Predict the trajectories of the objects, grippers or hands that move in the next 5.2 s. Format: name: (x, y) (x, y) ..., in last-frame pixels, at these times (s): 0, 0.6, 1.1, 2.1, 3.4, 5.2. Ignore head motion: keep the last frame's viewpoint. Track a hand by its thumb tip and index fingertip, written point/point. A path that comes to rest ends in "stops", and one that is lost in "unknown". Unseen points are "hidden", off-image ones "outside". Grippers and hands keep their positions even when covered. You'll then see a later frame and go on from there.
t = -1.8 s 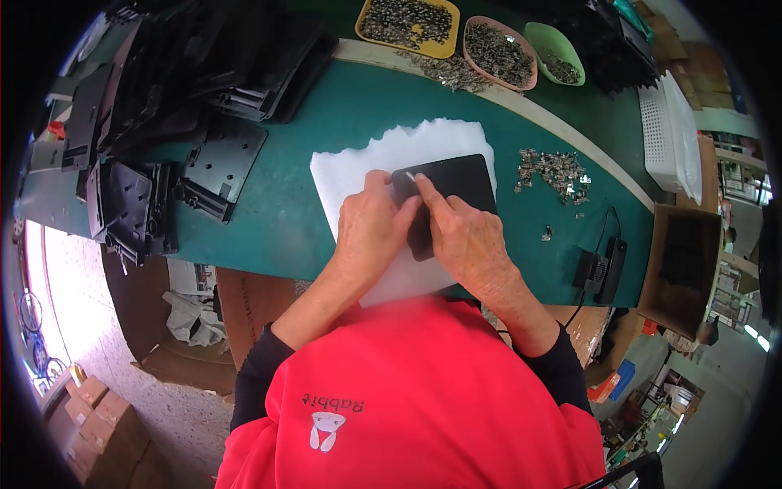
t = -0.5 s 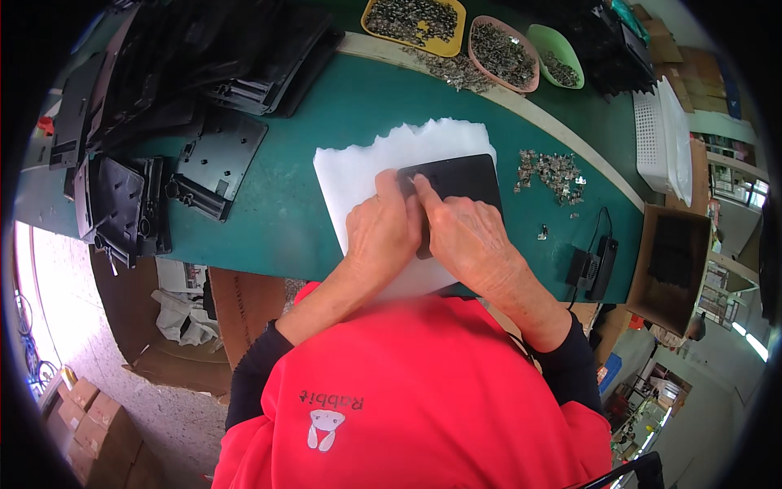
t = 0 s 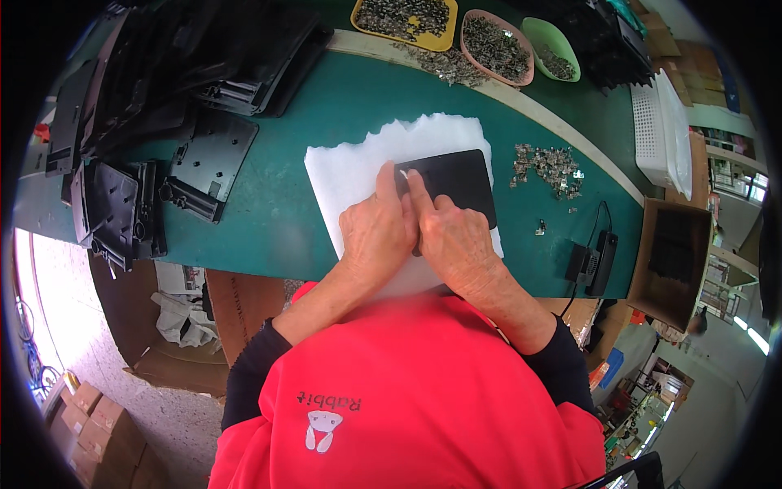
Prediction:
black plastic panel: (448, 192) (446, 187) (448, 190) (448, 189) (437, 203) (417, 207)
small wooden-handled screwdriver: (406, 175) (405, 172) (410, 170) (411, 170) (414, 167) (447, 84)
left hand: (408, 199)/(385, 164) (409, 195)/(385, 161) (401, 188)/(385, 153) (401, 191)/(390, 159) (395, 183)/(379, 156) (431, 204)/(445, 188)
right hand: (420, 218)/(418, 175) (425, 209)/(420, 183) (432, 208)/(424, 168) (434, 212)/(426, 169) (449, 184)/(427, 169) (456, 88)/(458, 84)

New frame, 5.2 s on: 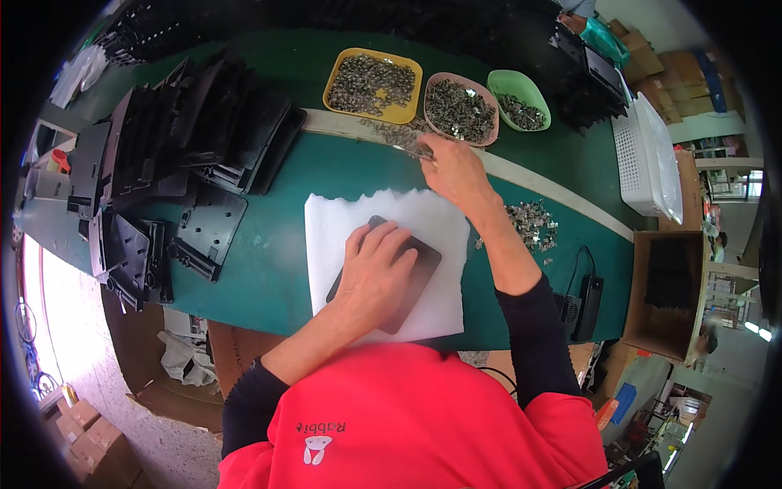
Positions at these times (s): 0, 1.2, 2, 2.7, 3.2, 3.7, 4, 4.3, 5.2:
black plastic panel: (386, 273) hidden (383, 293) (383, 293) (380, 286) (370, 274) stops
small wooden-handled screwdriver: (418, 152) (404, 177) (435, 215) (436, 219) (432, 235) (420, 252) (413, 267) (412, 272) (423, 230)
right hand: (426, 155)/(428, 149) (414, 181)/(412, 176) (401, 223)/(399, 224) (406, 226)/(403, 224) (420, 240)/(422, 241) (422, 250)/(419, 245) (423, 252)/(416, 250) (421, 257)/(420, 257) (430, 250)/(420, 236)

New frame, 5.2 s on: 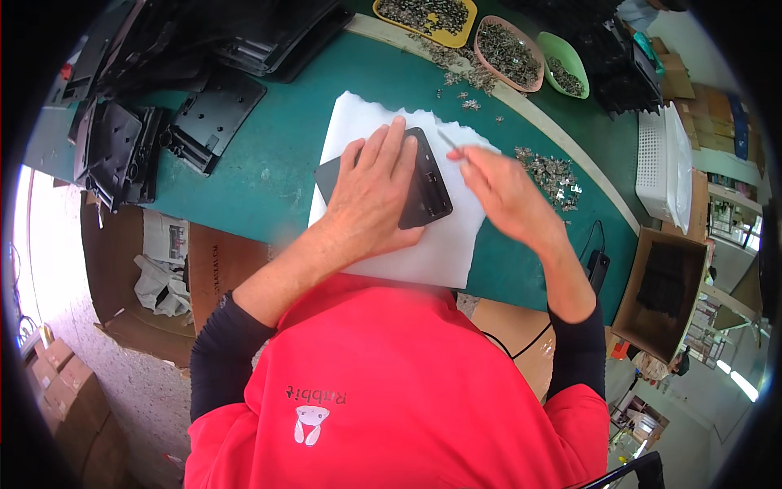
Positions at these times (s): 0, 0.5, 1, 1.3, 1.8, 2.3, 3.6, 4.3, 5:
small wooden-handled screwdriver: (457, 150) (437, 183) (432, 176) (432, 176) (434, 176) (438, 169) (454, 164) (462, 118) (490, 116)
left hand: (412, 223)/(411, 142) (409, 219)/(426, 172) (411, 226)/(412, 167) (413, 225)/(413, 168) (410, 229)/(419, 174) (418, 222)/(427, 172) (397, 35)/(402, 37) (413, 48)/(420, 44) (420, 58)/(419, 54)
right hand: (462, 174)/(452, 157) (459, 217)/(446, 181) (453, 215)/(442, 176) (454, 216)/(441, 177) (445, 213)/(446, 191) (466, 189)/(450, 183) (442, 166)/(435, 167) (455, 122)/(451, 120) (478, 121)/(464, 125)

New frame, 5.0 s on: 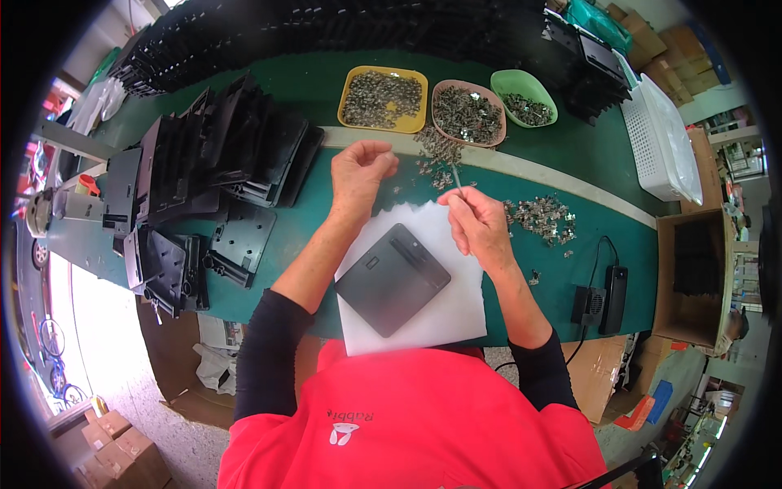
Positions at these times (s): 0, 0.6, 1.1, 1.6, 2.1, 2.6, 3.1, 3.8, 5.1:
black plastic panel: (392, 280) (392, 280) (392, 280) (394, 272) (390, 273) (391, 276) (390, 271) (392, 296) (391, 299)
small wooden-handled screwdriver: (459, 189) (428, 195) (421, 210) (415, 224) (393, 230) (397, 213) (413, 197) (404, 262) (395, 260)
small metal clip: hidden (396, 197) (399, 224) hidden hidden hidden hidden hidden hidden
left hand: (390, 153)/(388, 149) (384, 193)/(382, 184) (392, 226)/(393, 217) (424, 307)/(387, 242) (416, 305)/(392, 244) (415, 305)/(393, 244) (410, 292)/(388, 244) (389, 248)/(379, 246) (379, 254)/(380, 249)
right hand: (449, 199)/(440, 205) (417, 205)/(414, 203) (414, 236)/(412, 234) (413, 229)/(412, 226) (411, 229)/(408, 228) (401, 227)/(403, 219) (407, 217)/(413, 213) (432, 285)/(415, 265) (422, 284)/(402, 262)

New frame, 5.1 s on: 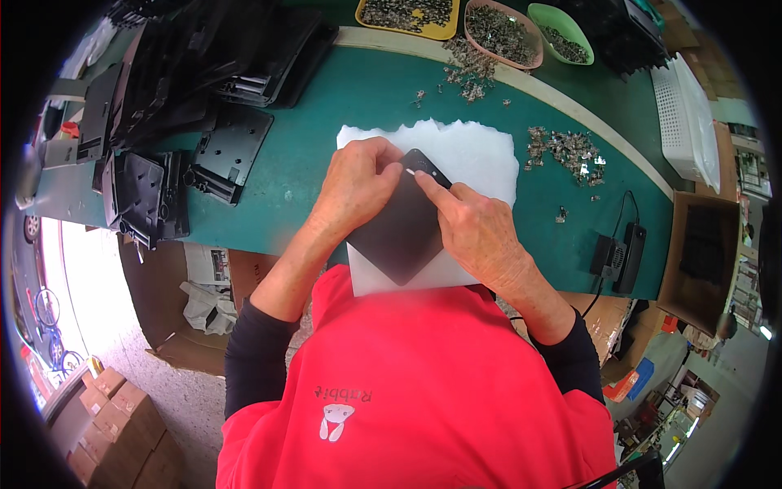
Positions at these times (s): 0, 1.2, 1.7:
black plastic panel: (402, 220) (397, 192) (399, 167)
small wooden-handled screwdriver: (413, 172) hidden (453, 208)
left hand: (393, 165)/(394, 160) (390, 151)/(396, 141) (407, 225)/(411, 201)
right hand: (443, 203)/(422, 175) (488, 178)/(471, 157) (465, 219)/(464, 216)

